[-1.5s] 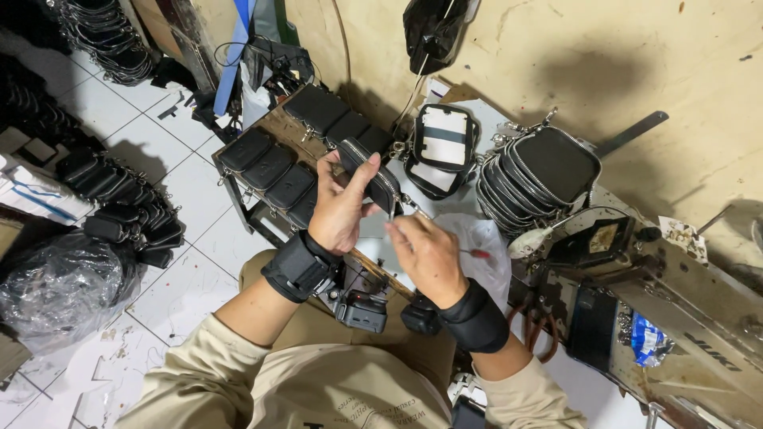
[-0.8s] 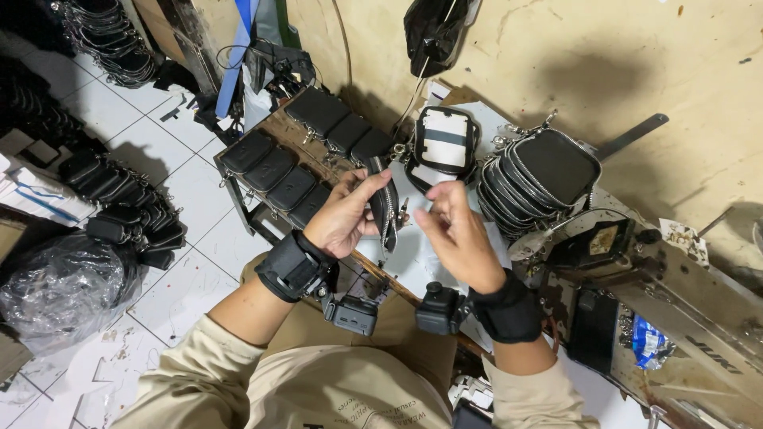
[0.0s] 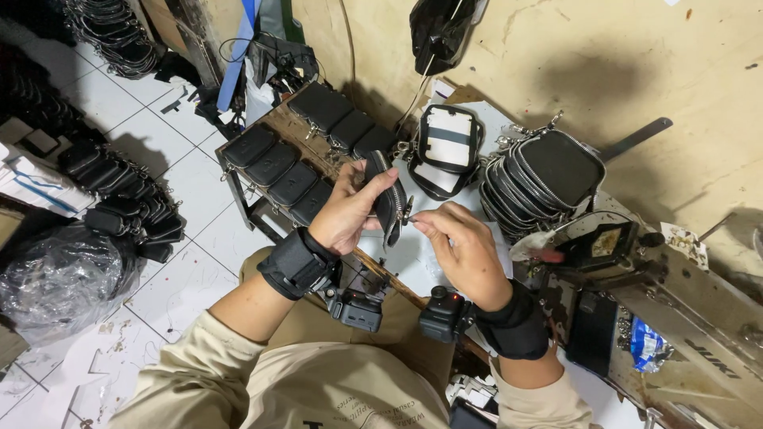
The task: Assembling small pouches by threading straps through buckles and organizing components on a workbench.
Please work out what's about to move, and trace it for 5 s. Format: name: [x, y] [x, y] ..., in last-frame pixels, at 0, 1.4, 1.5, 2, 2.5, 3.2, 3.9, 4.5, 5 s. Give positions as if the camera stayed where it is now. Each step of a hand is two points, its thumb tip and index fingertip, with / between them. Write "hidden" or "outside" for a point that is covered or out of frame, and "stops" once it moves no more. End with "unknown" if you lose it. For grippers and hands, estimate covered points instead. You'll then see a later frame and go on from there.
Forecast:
black zippered pouch: [385, 198] [388, 185] [391, 194] [397, 207] [397, 233] [409, 234] [415, 231] [421, 226] [412, 225]
red-handled screwdriver: [515, 247] [534, 274] [547, 275] [553, 299] hidden hidden hidden hidden hidden
left hand: [398, 168]/[379, 170] [398, 176]/[389, 138] [401, 195]/[392, 148] [400, 252]/[389, 164] [400, 246]/[403, 183] [411, 243]/[419, 188] [417, 255]/[424, 186] [412, 247]/[418, 184] [412, 246]/[412, 184]
right hand: [417, 225]/[411, 221] [428, 233]/[436, 230] [442, 226]/[450, 224] [467, 240]/[464, 237] [474, 228]/[480, 220] [399, 251]/[421, 211] [417, 231]/[423, 202] [429, 220]/[426, 196] [420, 244]/[424, 203]

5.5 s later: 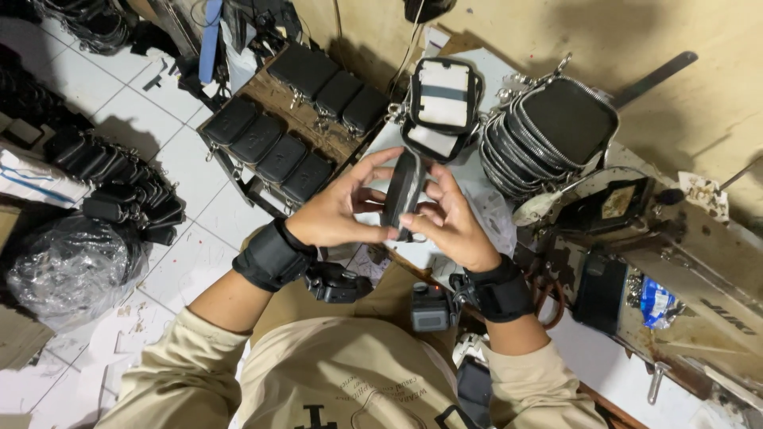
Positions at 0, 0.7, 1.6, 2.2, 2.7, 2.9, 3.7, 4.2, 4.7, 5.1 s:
black zippered pouch: [404, 195] [383, 206] [377, 219] [377, 215] [372, 215] [372, 217] [375, 220] [374, 225] stops
left hand: [396, 239]/[401, 150] [386, 188]/[381, 174] [386, 199]/[389, 196] [369, 182]/[370, 179] [373, 189]/[378, 178] [378, 195]/[380, 181] [386, 197]/[390, 187] [391, 201]/[393, 191] [389, 202]/[392, 191] [381, 192]/[385, 190]
right hand: [401, 223]/[417, 162] [391, 244]/[394, 188] [393, 192]/[393, 191] [427, 177]/[416, 174] [439, 189]/[436, 184] [439, 189]/[436, 187] [412, 189]/[410, 166] [393, 186]/[393, 175] [388, 189]/[387, 181] [407, 186]/[398, 179]

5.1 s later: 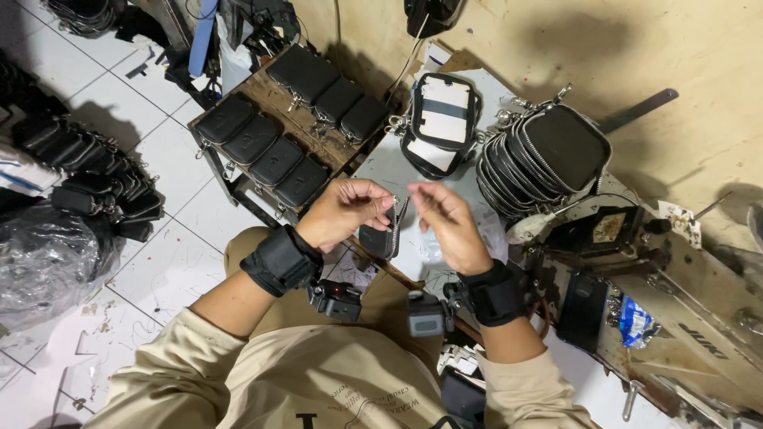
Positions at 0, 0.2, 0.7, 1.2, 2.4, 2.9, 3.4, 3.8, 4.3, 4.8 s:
black zippered pouch: [380, 234] [383, 231] [390, 226] [392, 227] [398, 241] [398, 234] [406, 225] [410, 226] [411, 227] [399, 227]
left hand: [394, 202]/[397, 201] [392, 199]/[395, 201] [394, 209]/[394, 211] [394, 214]/[393, 216] [399, 215]/[397, 219] [397, 207]/[397, 210] [396, 184]/[394, 203] [401, 194]/[399, 207] [410, 208]/[408, 212] [400, 205]/[401, 208]
right hand: [418, 199]/[408, 190] [407, 208]/[396, 205] [400, 218]/[403, 218] [399, 224]/[402, 224] [403, 220]/[403, 221] [406, 216]/[404, 212] [401, 221]/[411, 210] [401, 218]/[410, 209] [405, 215]/[410, 209] [444, 208]/[444, 203]

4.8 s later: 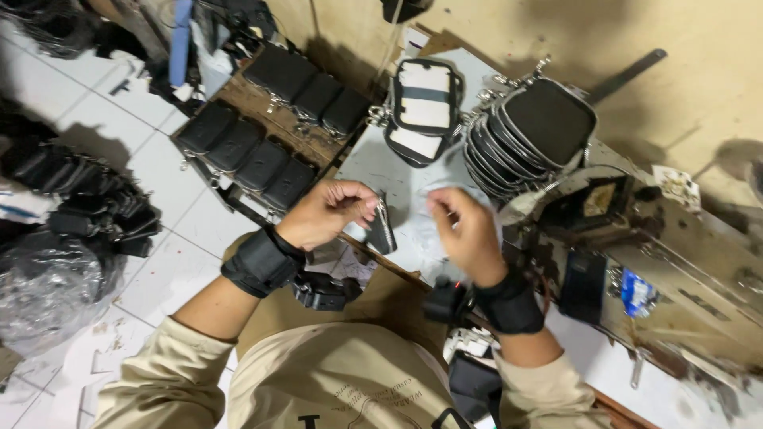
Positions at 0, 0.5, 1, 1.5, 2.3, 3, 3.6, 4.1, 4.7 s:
black zippered pouch: [380, 226] [371, 234] [369, 232] [367, 235] [366, 219] [368, 212] [372, 224] [373, 212] [374, 219]
red-handled screwdriver: hidden hidden [517, 254] [490, 235] [484, 229] [478, 231] [480, 225] [480, 232] hidden
left hand: [378, 203]/[381, 206] [372, 206]/[375, 212] [377, 204]/[379, 213] [378, 208]/[381, 215] [379, 184]/[377, 188] [382, 250]/[385, 204] [387, 196]/[384, 204] [376, 266]/[377, 198] [377, 257]/[386, 211]
right hand: [427, 202]/[426, 196] [452, 212]/[459, 214] [433, 214]/[420, 207] [401, 220]/[390, 218] [374, 228]/[388, 235] [384, 225]/[398, 232] [380, 221]/[399, 232] [379, 229]/[397, 239] [399, 221]/[404, 205]

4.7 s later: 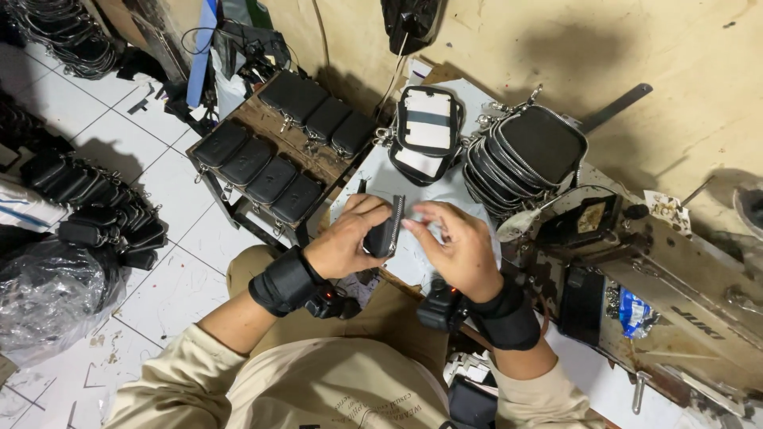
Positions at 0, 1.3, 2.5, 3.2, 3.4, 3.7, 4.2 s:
black zippered pouch: [384, 229] [380, 241] [380, 236] [365, 228] [358, 226] [360, 227] [364, 232]
red-handled screwdriver: hidden [428, 255] [430, 251] [443, 220] [480, 239] [492, 245] [497, 257]
left hand: [385, 265]/[395, 222] [385, 270]/[402, 225] [381, 258]/[400, 214] [366, 245]/[382, 203] [355, 245]/[375, 203] [353, 246]/[377, 205] [361, 250]/[383, 212]
right hand: [409, 228]/[414, 214] [395, 237]/[396, 224] [404, 237]/[394, 220] [439, 231]/[438, 212] [449, 235]/[438, 229] [458, 237]/[447, 236] [454, 245]/[437, 237]

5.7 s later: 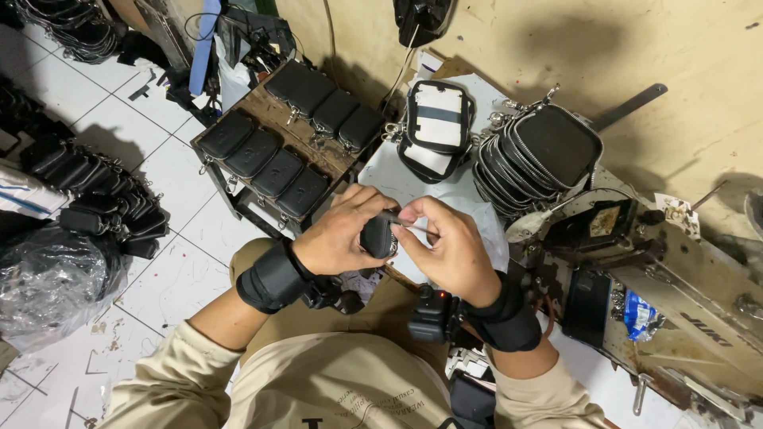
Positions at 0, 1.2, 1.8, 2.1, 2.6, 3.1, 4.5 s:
black zippered pouch: [378, 235] [384, 207] [389, 231] [387, 231] [384, 236] [384, 238] [375, 231]
red-handled screwdriver: [427, 232] [441, 237] [458, 220] [455, 219] [452, 221] hidden hidden
left hand: [385, 262]/[398, 212] [406, 261]/[407, 186] [405, 256]/[413, 208] [402, 262]/[408, 215] [393, 269]/[403, 219] [403, 265]/[409, 215] [397, 251]/[400, 207]
right hand: [401, 233]/[403, 219] [415, 199]/[411, 182] [415, 210]/[418, 199] [413, 215]/[413, 210] [412, 215]/[406, 211] [400, 241]/[406, 226] [447, 242]/[469, 217]

